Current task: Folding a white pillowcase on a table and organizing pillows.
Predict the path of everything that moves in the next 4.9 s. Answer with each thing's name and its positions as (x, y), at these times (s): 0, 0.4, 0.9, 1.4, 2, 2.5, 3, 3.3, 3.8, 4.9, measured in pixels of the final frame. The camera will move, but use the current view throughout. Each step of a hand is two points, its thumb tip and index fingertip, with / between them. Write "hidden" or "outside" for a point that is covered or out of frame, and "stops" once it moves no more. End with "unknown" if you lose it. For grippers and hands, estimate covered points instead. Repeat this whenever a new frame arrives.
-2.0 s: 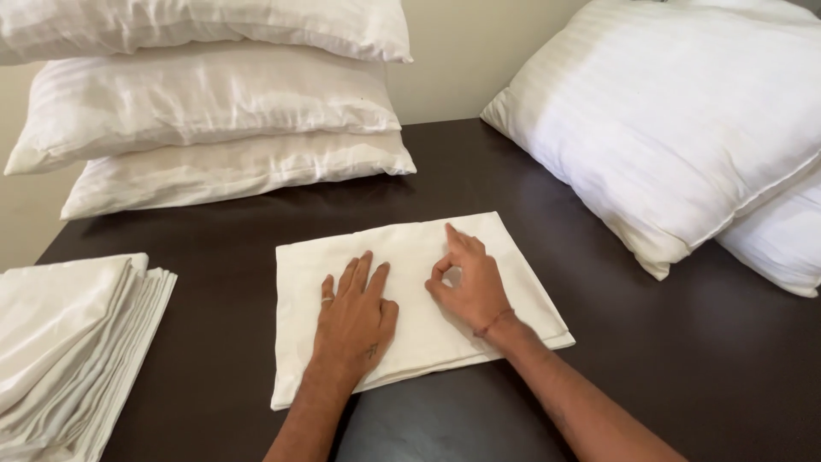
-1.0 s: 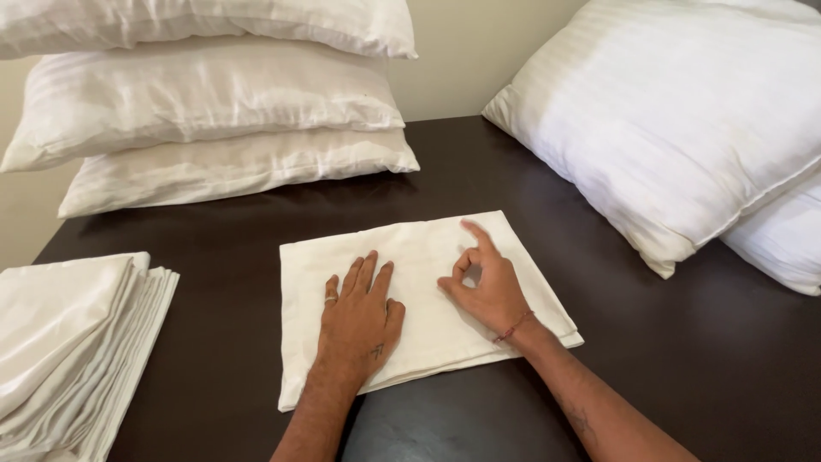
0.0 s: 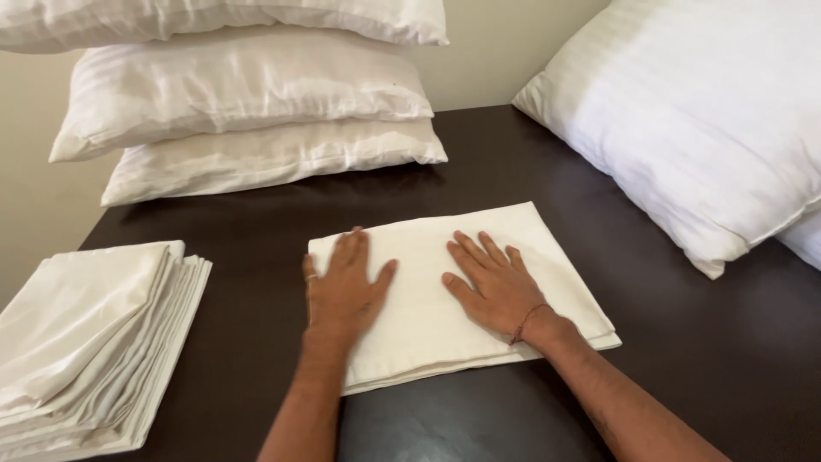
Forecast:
white pillowcase: (443, 293) (443, 293) (443, 293) (451, 299) (440, 297) (442, 298) (441, 285) (444, 293) (432, 246) (421, 236)
left hand: (395, 265)/(364, 232) (395, 266)/(366, 237) (412, 291)/(364, 251) (350, 297)/(344, 247) (351, 318)/(386, 288) (367, 317)/(379, 297) (356, 311)/(360, 266) (380, 330)/(380, 281) (360, 271)/(360, 270) (368, 251)/(325, 223)
right hand: (449, 280)/(454, 244) (489, 259)/(504, 229) (498, 251)/(514, 224) (501, 263)/(540, 280) (539, 282)/(501, 268) (522, 289)/(507, 286) (507, 313)/(489, 282) (507, 299)/(497, 283) (497, 244)/(497, 247) (493, 223)/(500, 236)

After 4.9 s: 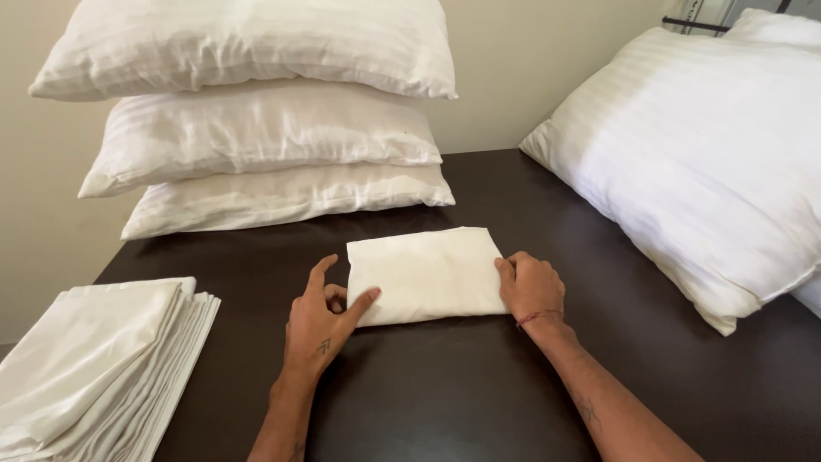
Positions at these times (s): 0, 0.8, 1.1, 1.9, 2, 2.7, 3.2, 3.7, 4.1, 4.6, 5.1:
white pillowcase: (427, 275) (434, 269) (430, 278) (427, 281) (425, 284) (424, 294) (424, 282) (459, 293) (460, 291) (460, 295) (453, 302)
left hand: (375, 289)/(334, 259) (365, 299)/(348, 302) (359, 298)/(350, 300) (335, 300)/(331, 287) (344, 292)/(347, 274) (389, 306)/(370, 278) (419, 359)/(397, 289) (413, 338)/(409, 305) (402, 341)/(409, 321) (390, 347)/(392, 342) (388, 315)/(358, 296)
right hand: (499, 261)/(506, 273) (495, 268)/(509, 247) (497, 271)/(517, 251) (501, 279)/(506, 256) (497, 286)/(499, 268) (461, 294)/(472, 293) (456, 305)/(451, 283) (451, 322)/(446, 308) (466, 330)/(449, 315) (551, 310)/(532, 308) (501, 307)/(507, 266)

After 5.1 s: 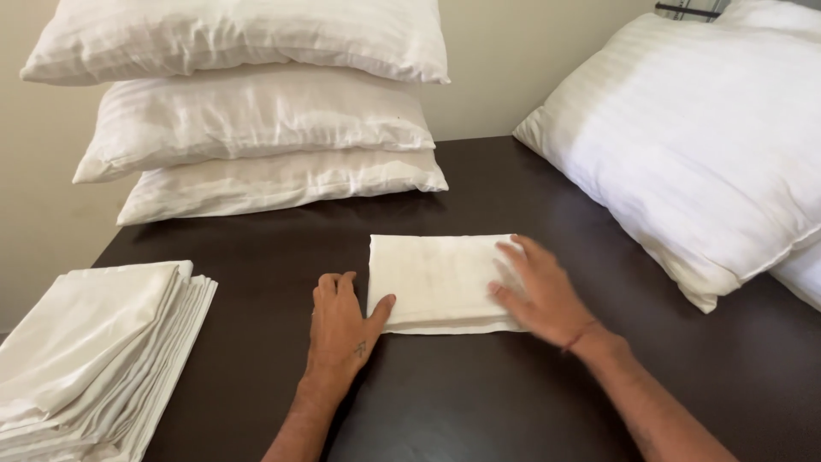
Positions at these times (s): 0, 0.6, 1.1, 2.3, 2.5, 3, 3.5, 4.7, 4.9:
white pillowcase: (449, 282) (429, 296) (404, 307) outside (9, 343) (35, 322) (26, 322) (4, 338) (4, 338)
left hand: (385, 295)/(355, 278) (374, 275)/(357, 276) (341, 289)/(370, 288) outside outside outside (76, 343)/(43, 309) (122, 367)/(62, 332) (140, 313)/(89, 299)
right hand: (496, 286)/(503, 247) (480, 304)/(492, 245) (462, 291)/(482, 255) (108, 208)/(222, 189) (115, 305)/(167, 259) (130, 308)/(197, 239) (63, 343)/(196, 246) (125, 330)/(147, 282) (177, 307)/(185, 264)

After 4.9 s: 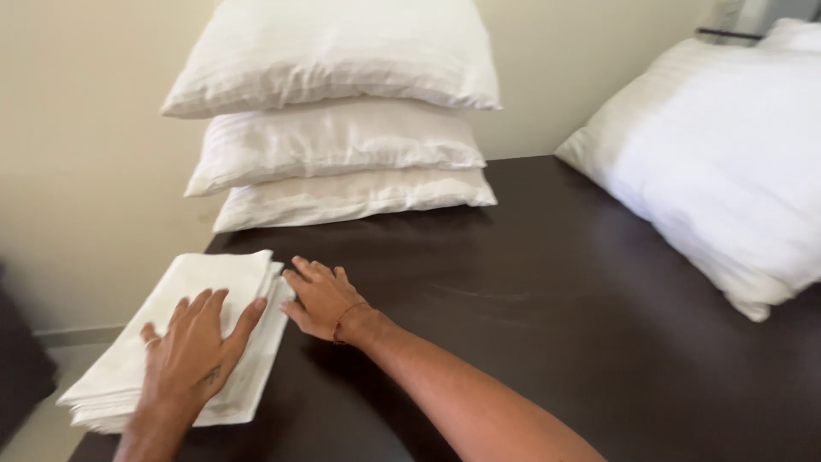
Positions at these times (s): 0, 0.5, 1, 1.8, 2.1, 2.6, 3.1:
white striped pillow: (712, 160) (712, 160) (712, 160) outside (787, 164) (720, 222) (720, 233)
left hand: (263, 309)/(220, 296) (546, 187)/(511, 167) (786, 219)/(711, 189) (742, 220)/(710, 244) (622, 228)/(624, 212) (714, 332)/(712, 223) (686, 286)/(688, 268)
right hand: (282, 308)/(287, 272) (553, 206)/(566, 175) outside outside (812, 208)/(807, 204) (725, 303)/(708, 309) (776, 403)/(760, 406)

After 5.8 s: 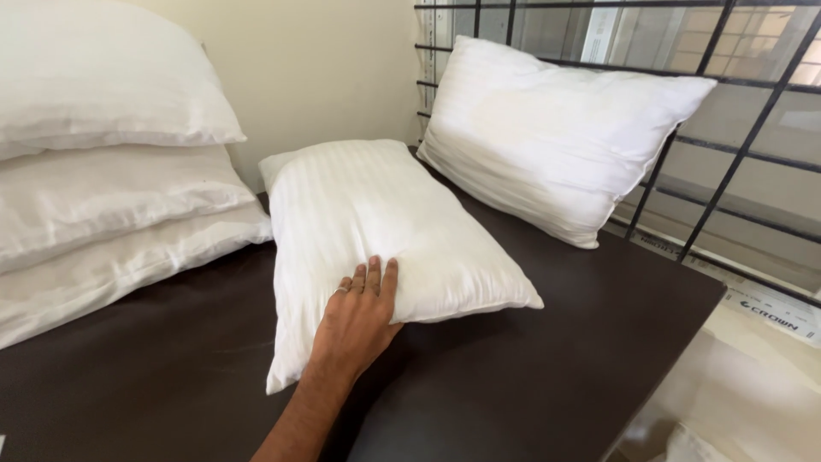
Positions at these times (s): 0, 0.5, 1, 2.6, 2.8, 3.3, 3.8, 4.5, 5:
white striped pillow: (378, 237) (378, 237) (378, 237) (382, 298) (381, 305) stops
left hand: (401, 323)/(389, 262) (401, 325)/(392, 261) (404, 329)/(395, 261) (433, 350)/(405, 341) (379, 273)/(358, 267) (330, 236)/(295, 229) (337, 234)/(300, 224) (340, 247)/(308, 230) (374, 273)/(327, 249)

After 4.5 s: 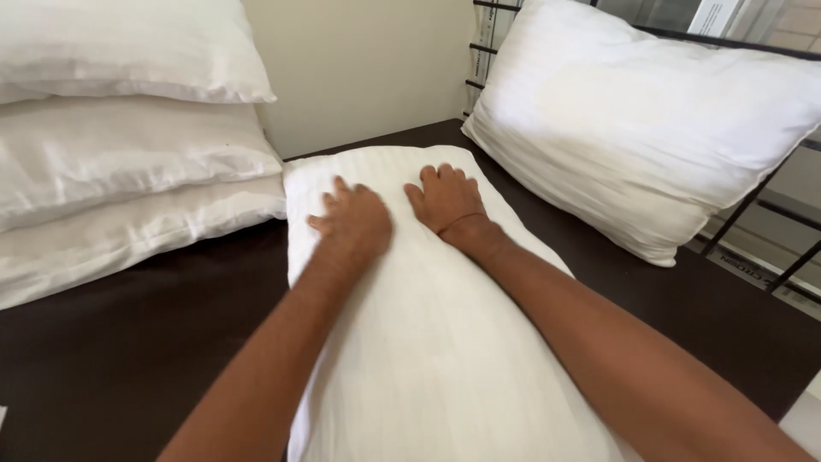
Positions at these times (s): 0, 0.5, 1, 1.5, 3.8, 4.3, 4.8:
white pillowcase: outside outside outside hidden outside (190, 110) (371, 230)
left hand: (385, 214)/(351, 190) (423, 249)/(373, 215) (411, 240)/(388, 231) (449, 327)/(405, 277) outside outside (306, 182)/(317, 166)
right hand: (408, 192)/(428, 182) (435, 256)/(433, 220) (435, 245)/(438, 218) (466, 300)/(459, 269) (341, 264)/(356, 228) (348, 264)/(367, 223) (368, 243)/(381, 221)

